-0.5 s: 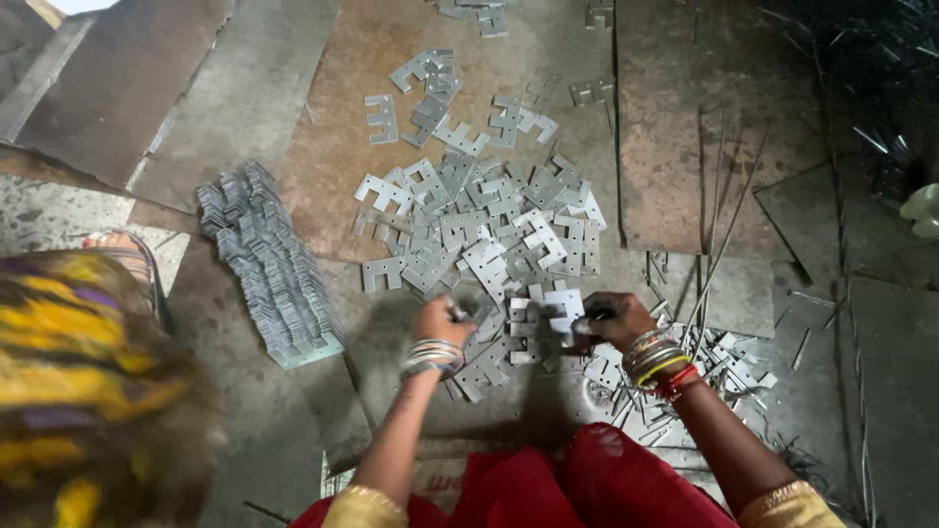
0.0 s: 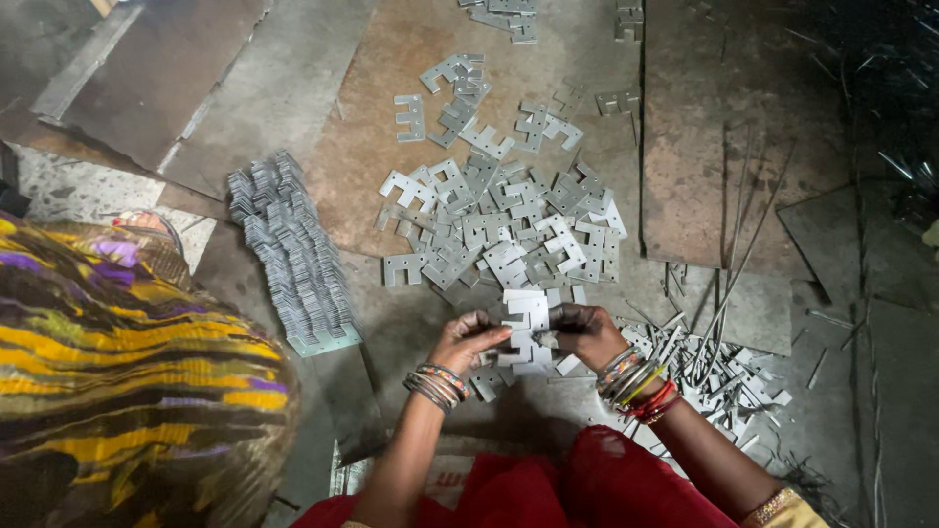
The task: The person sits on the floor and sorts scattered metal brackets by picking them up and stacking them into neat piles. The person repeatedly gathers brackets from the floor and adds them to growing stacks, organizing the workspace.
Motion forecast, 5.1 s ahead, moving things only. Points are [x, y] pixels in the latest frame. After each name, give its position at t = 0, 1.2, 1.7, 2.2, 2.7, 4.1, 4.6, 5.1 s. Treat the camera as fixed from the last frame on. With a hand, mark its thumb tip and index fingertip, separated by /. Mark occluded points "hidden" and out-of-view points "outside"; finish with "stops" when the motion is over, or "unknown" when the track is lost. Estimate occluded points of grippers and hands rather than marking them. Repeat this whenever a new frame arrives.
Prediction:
handful of E-shaped metal brackets: [519, 346] [471, 354] [468, 355] [444, 359] [414, 366] [444, 379] [434, 377] [430, 379]
E-shaped metal bracket: hidden hidden hidden hidden hidden [487, 323] [461, 345] hidden
left hand: [499, 325]/[494, 320] [443, 315]/[485, 325] [434, 324]/[467, 330] [409, 326]/[451, 327] [393, 332]/[427, 338] [406, 342]/[439, 353] [409, 344]/[443, 349] [413, 350]/[438, 361]
right hand: [551, 333]/[540, 320] [561, 316]/[551, 283] [527, 334]/[529, 311] [519, 345]/[517, 322] [511, 376]/[495, 346] [509, 348]/[484, 339] [504, 346]/[492, 327] [518, 361]/[506, 336]

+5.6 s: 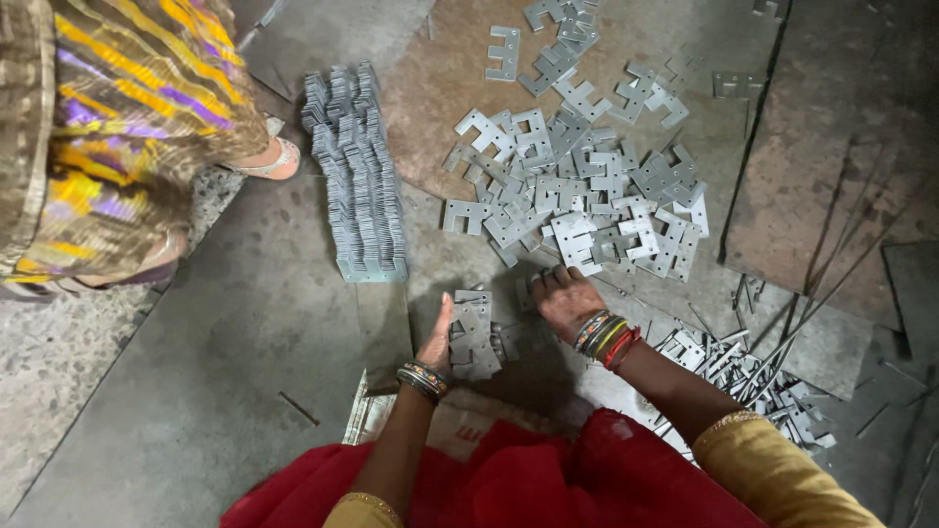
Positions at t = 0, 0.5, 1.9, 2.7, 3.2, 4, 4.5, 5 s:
handful of E-shaped metal brackets: [472, 334] [477, 329] [516, 323] [518, 317] [514, 318] [517, 332] [522, 333] [527, 333]
left hand: [444, 295]/[484, 304] [464, 305]/[479, 305] [489, 283]/[533, 304] [508, 291]/[527, 297] [511, 311]/[518, 313] [501, 302]/[527, 315] [507, 297]/[539, 314] [510, 301]/[538, 314]
right hand: [548, 303]/[542, 283] [532, 330]/[533, 320] [641, 247]/[652, 234] [587, 278]/[598, 267] [574, 272]/[594, 255] [611, 280]/[600, 267] [616, 321]/[596, 305] [670, 280]/[706, 256]

